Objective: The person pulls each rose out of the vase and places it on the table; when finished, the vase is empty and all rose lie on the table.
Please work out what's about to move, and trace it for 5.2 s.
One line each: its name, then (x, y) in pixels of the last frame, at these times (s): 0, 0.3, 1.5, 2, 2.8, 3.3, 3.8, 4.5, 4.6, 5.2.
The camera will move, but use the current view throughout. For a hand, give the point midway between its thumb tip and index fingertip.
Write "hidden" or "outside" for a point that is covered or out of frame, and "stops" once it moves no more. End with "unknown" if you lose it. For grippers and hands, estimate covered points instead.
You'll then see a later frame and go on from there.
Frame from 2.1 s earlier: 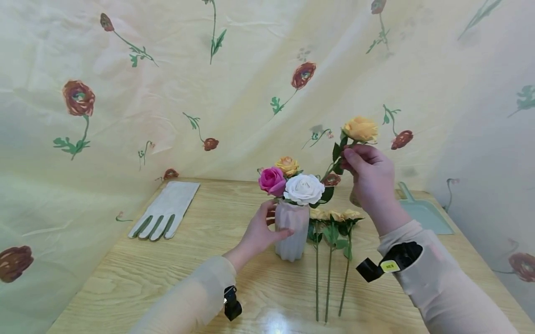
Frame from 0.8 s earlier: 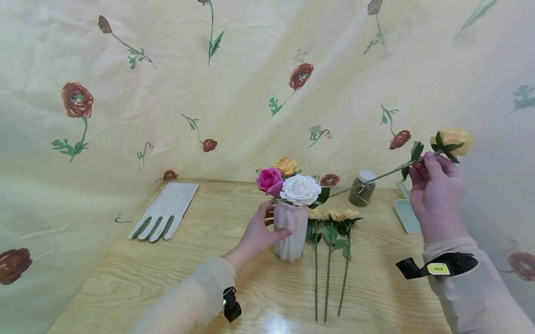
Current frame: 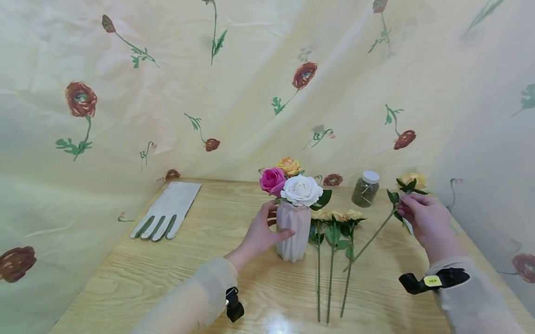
yellow rose: (410, 184) (394, 198) (366, 218) (363, 219) hidden hidden (368, 222) stops
white rose: (301, 191) (301, 191) (301, 191) (301, 191) (301, 191) (301, 191) (300, 190) (294, 189) (293, 184) (288, 186)
right hand: (411, 194) (394, 209) (371, 228) (371, 217) (343, 202) (333, 209) (320, 207) (306, 198) (303, 195) (299, 194)

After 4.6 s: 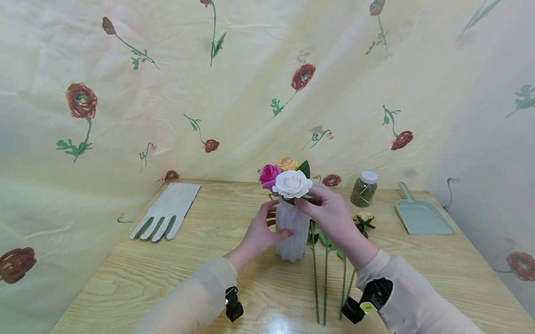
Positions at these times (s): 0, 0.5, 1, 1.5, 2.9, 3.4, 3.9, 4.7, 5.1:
white rose: (292, 184) (288, 186) (307, 171) (331, 159) (374, 156) (404, 157) (432, 169) (464, 182) (438, 194)
right hand: (302, 195) (298, 194) (309, 183) (329, 174) (367, 162) (388, 164) (415, 171) (443, 184) (424, 197)

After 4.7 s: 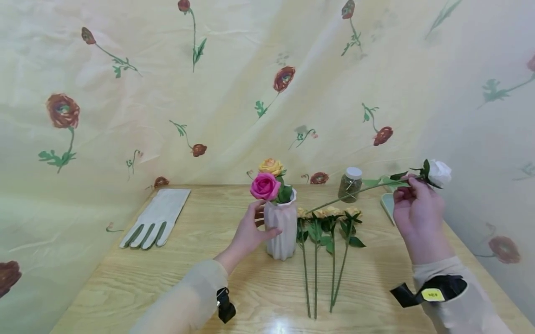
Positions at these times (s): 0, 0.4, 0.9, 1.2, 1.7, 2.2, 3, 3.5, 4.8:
white rose: (437, 173) (415, 185) (390, 198) (378, 207) (368, 213) (360, 214) hidden hidden (364, 216)
right hand: (417, 176) (401, 189) (387, 206) (380, 217) (370, 225) (363, 228) (361, 214) (341, 194) (289, 184)

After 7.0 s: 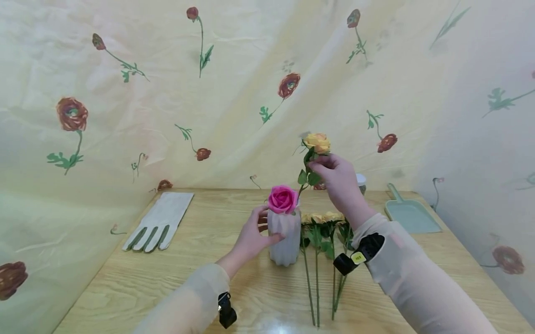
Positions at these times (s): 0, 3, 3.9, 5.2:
yellow-orange rose: (317, 144) (395, 219) (386, 231) (387, 232)
right hand: (318, 162) (392, 232) (389, 236) (314, 203)

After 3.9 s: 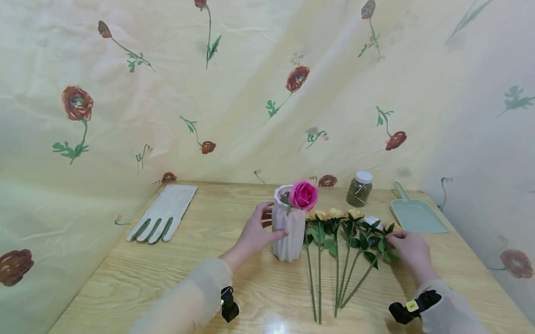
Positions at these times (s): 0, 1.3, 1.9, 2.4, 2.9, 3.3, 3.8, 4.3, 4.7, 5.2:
pink rose: (303, 196) (303, 196) (304, 197) (303, 192) (299, 182) (305, 169) (328, 148) (382, 129) (414, 128) (447, 138)
right hand: (396, 235) (321, 200) (309, 204) (305, 199) (302, 189) (310, 181) (327, 165) (364, 147) (389, 148) (421, 156)

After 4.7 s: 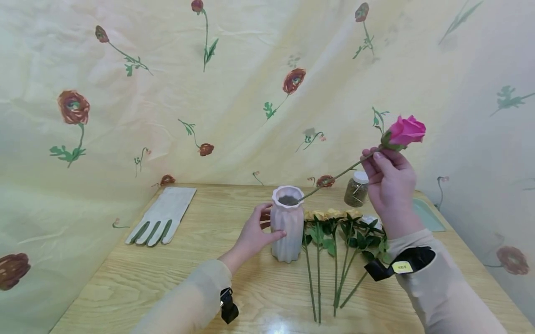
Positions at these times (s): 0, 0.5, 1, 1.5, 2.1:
pink rose: (405, 132) (439, 141) (433, 168) (425, 198) hidden
right hand: (385, 150) (417, 158) (425, 186) (427, 214) unknown

